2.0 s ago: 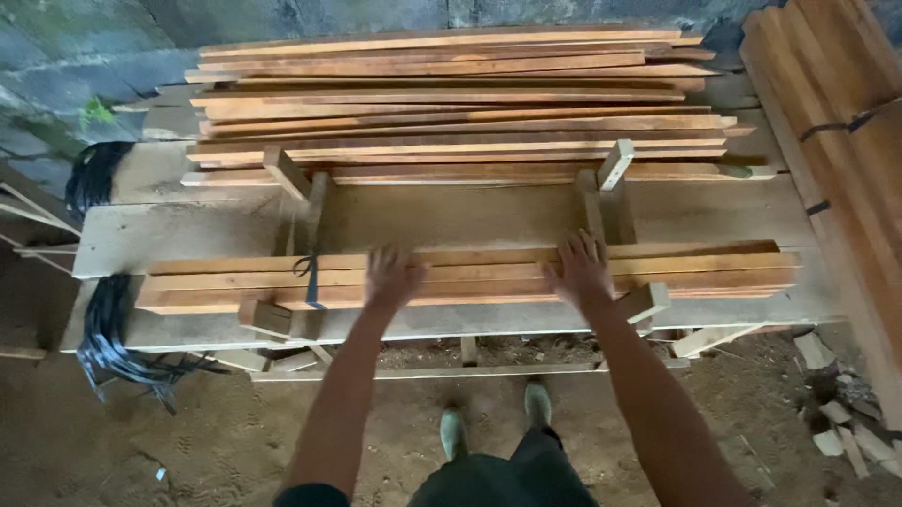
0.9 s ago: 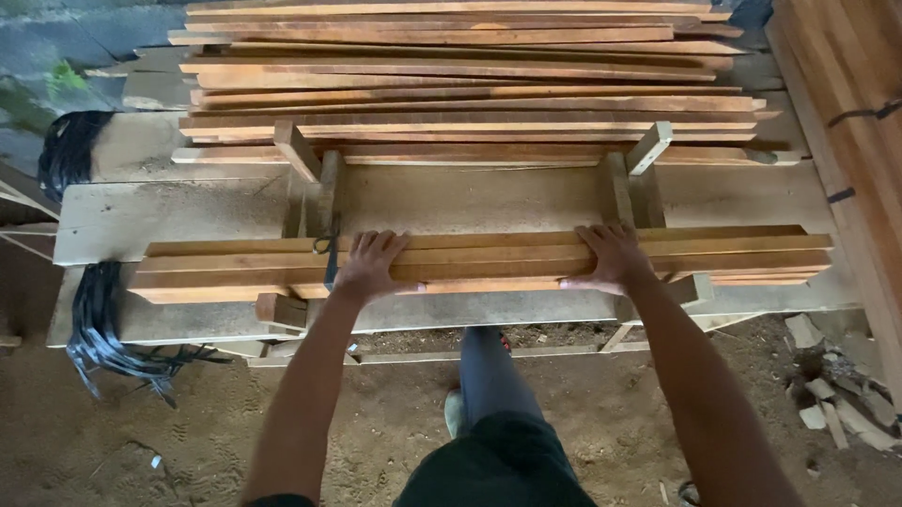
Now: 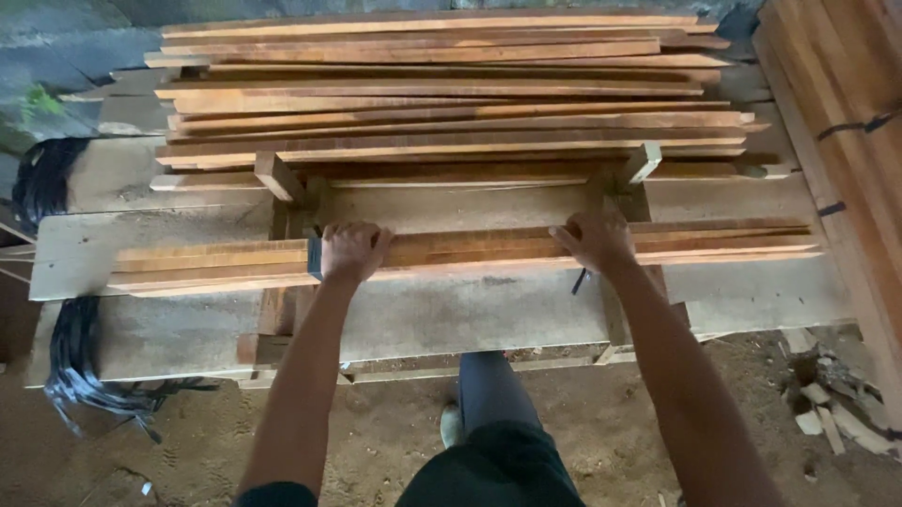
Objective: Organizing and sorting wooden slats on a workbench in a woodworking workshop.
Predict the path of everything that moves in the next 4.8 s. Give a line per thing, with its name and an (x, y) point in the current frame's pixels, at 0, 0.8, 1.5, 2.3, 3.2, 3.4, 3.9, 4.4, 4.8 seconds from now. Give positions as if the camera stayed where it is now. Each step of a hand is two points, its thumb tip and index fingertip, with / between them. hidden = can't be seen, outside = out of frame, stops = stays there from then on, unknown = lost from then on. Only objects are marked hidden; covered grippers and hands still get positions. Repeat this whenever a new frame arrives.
left hand: (387, 236)/(380, 240) (412, 261)/(381, 239) (385, 283)/(353, 245) (381, 278)/(351, 242) stops
right hand: (555, 238)/(571, 238) (532, 267)/(543, 232) (545, 270)/(565, 239) (540, 271)/(562, 238) stops

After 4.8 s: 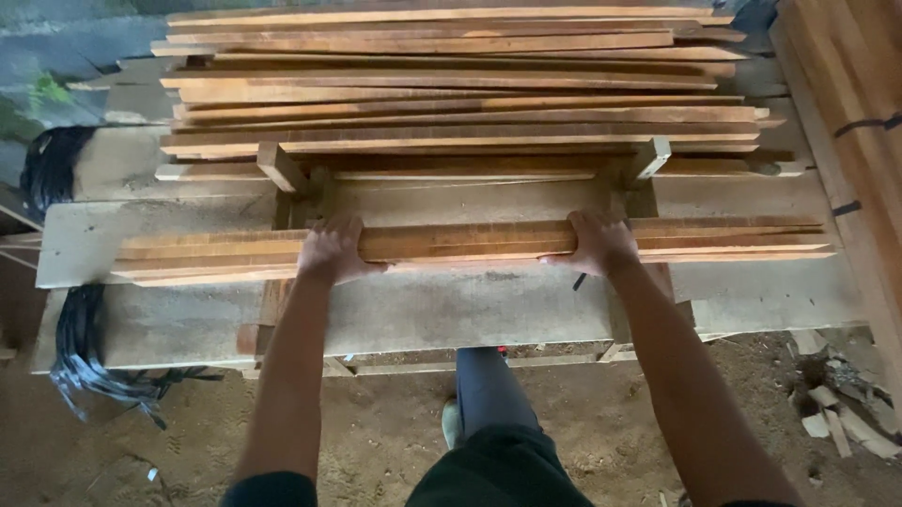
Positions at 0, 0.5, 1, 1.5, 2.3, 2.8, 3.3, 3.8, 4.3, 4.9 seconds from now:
left hand: (383, 268)/(357, 230) (384, 273)/(361, 229) (463, 272)/(444, 229) (546, 266)/(531, 222) (609, 257)/(593, 220) (622, 255)/(613, 212) (631, 255)/(614, 210) (576, 253)/(577, 201) (449, 264)/(443, 212) (451, 261)/(450, 219)
right hand: (550, 263)/(571, 226) (547, 265)/(571, 225) (545, 267)/(569, 230) (614, 256)/(606, 211) (726, 252)/(718, 217) (737, 246)/(733, 220) (691, 255)/(683, 214) (632, 252)/(623, 209) (570, 265)/(578, 214) (527, 259)/(533, 218)

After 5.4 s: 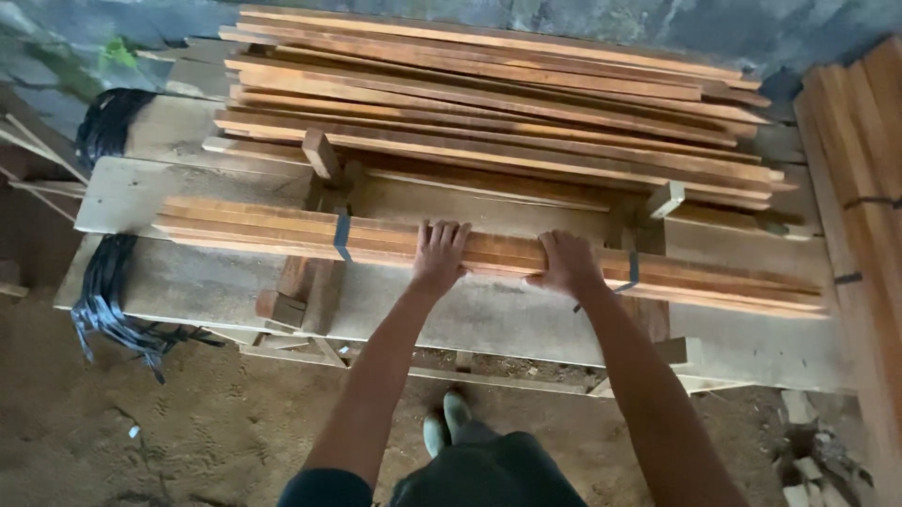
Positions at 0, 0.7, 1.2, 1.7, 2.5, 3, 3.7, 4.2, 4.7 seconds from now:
strapped bundle of wooden slats: (488, 255) (491, 246) (497, 240) (485, 241) (474, 240) (482, 240) (467, 236) (474, 238) (486, 239)
left hand: (460, 272)/(466, 226) (407, 254)/(408, 205) (259, 248)/(253, 194) (263, 247)/(253, 204) (251, 248)/(245, 197) (226, 241)/(221, 204) (218, 247)/(189, 187) (234, 248)/(196, 202) (249, 250)/(224, 215)
right hand: (531, 283)/(542, 241) (470, 266)/(483, 226) (368, 251)/(385, 210) (369, 254)/(387, 211) (371, 254)/(383, 208) (376, 253)/(384, 210) (277, 254)/(298, 201) (251, 245)/(252, 203) (258, 240)/(255, 205)

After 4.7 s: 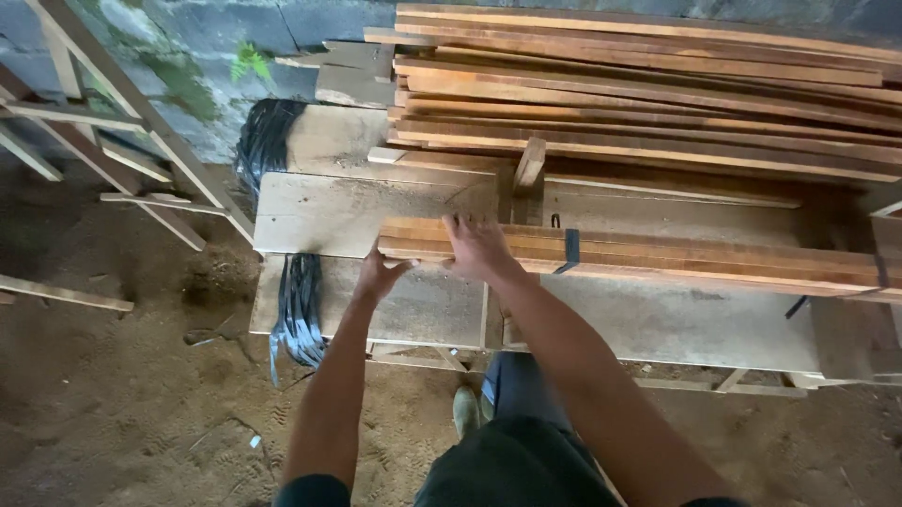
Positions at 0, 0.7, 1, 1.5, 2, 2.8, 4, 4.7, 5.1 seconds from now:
strapped bundle of wooden slats: (727, 262) (724, 259) (724, 271) (711, 273) (693, 279) (688, 274) (682, 279) (680, 272) (682, 269)
left hand: (420, 266)/(387, 228) (385, 227)/(385, 201) (401, 238)/(403, 213) (546, 281)/(538, 221) (633, 295)/(626, 242) (632, 290)/(613, 251) (619, 255)/(608, 225) (598, 258)/(596, 223) (598, 256)/(583, 224)
right hand: (447, 258)/(449, 221) (453, 260)/(444, 208) (496, 270)/(488, 220) (592, 283)/(590, 233) (730, 306)/(736, 259) (716, 298)/(741, 265) (727, 265)/(743, 236) (738, 269)/(748, 237) (754, 274)/(766, 245)

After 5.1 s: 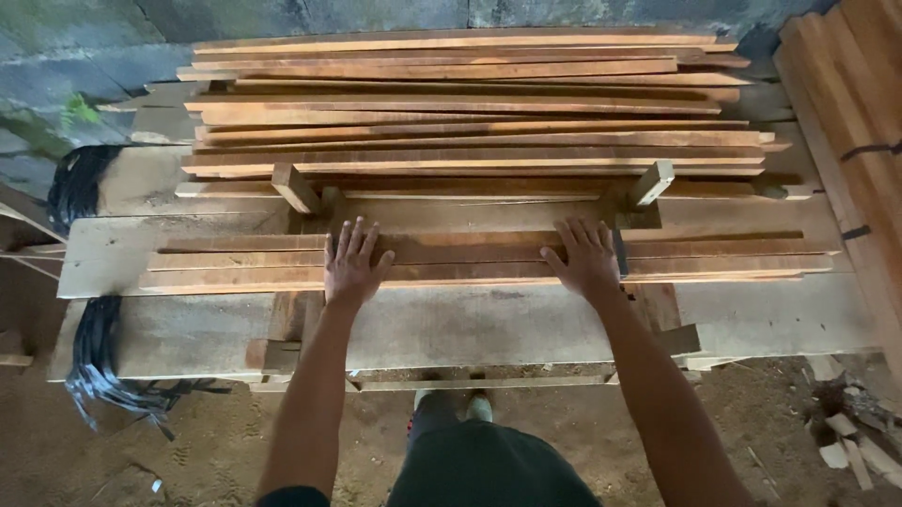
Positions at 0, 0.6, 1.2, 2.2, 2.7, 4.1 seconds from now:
strapped bundle of wooden slats: (476, 258) (478, 255) (480, 250) (471, 213) (478, 215) (466, 218)
left hand: (393, 255)/(378, 225) (381, 265)/(394, 241) (377, 276)/(395, 224) (459, 237)/(459, 182) (398, 236)/(384, 191) (403, 238)/(373, 198)
right hand: (542, 255)/(556, 225) (555, 279)/(550, 234) (562, 268)/(548, 223) (469, 238)/(468, 189) (508, 237)/(518, 189) (523, 240)/(543, 203)

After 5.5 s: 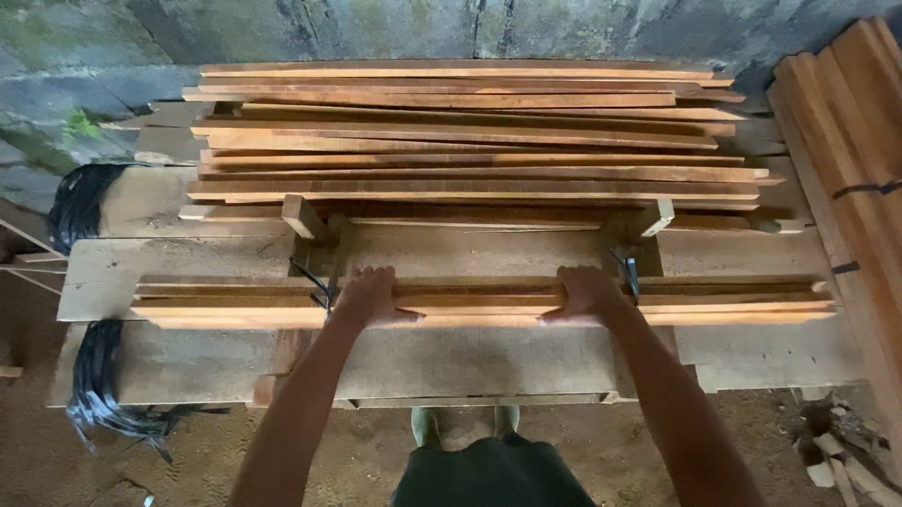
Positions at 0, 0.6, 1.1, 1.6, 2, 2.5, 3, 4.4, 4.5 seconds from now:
strapped bundle of wooden slats: (482, 301) (476, 274) (476, 275) (479, 273) (478, 277) (474, 287) (474, 292) (551, 263) (572, 277)
left hand: (420, 323)/(388, 284) (402, 272)/(388, 245) (403, 273)/(391, 244) (404, 271)/(389, 242) (413, 280)/(387, 252) (416, 303)/(373, 323) (408, 296)/(408, 305) (466, 231)/(463, 233) (509, 234)/(486, 231)
right hand: (543, 326)/(567, 291) (542, 272)/(558, 243) (542, 273)/(558, 246) (542, 271)/(561, 245) (538, 267)/(547, 258) (507, 261)/(526, 259) (492, 268)/(514, 269) (595, 325)/(648, 272) (607, 339)/(666, 300)

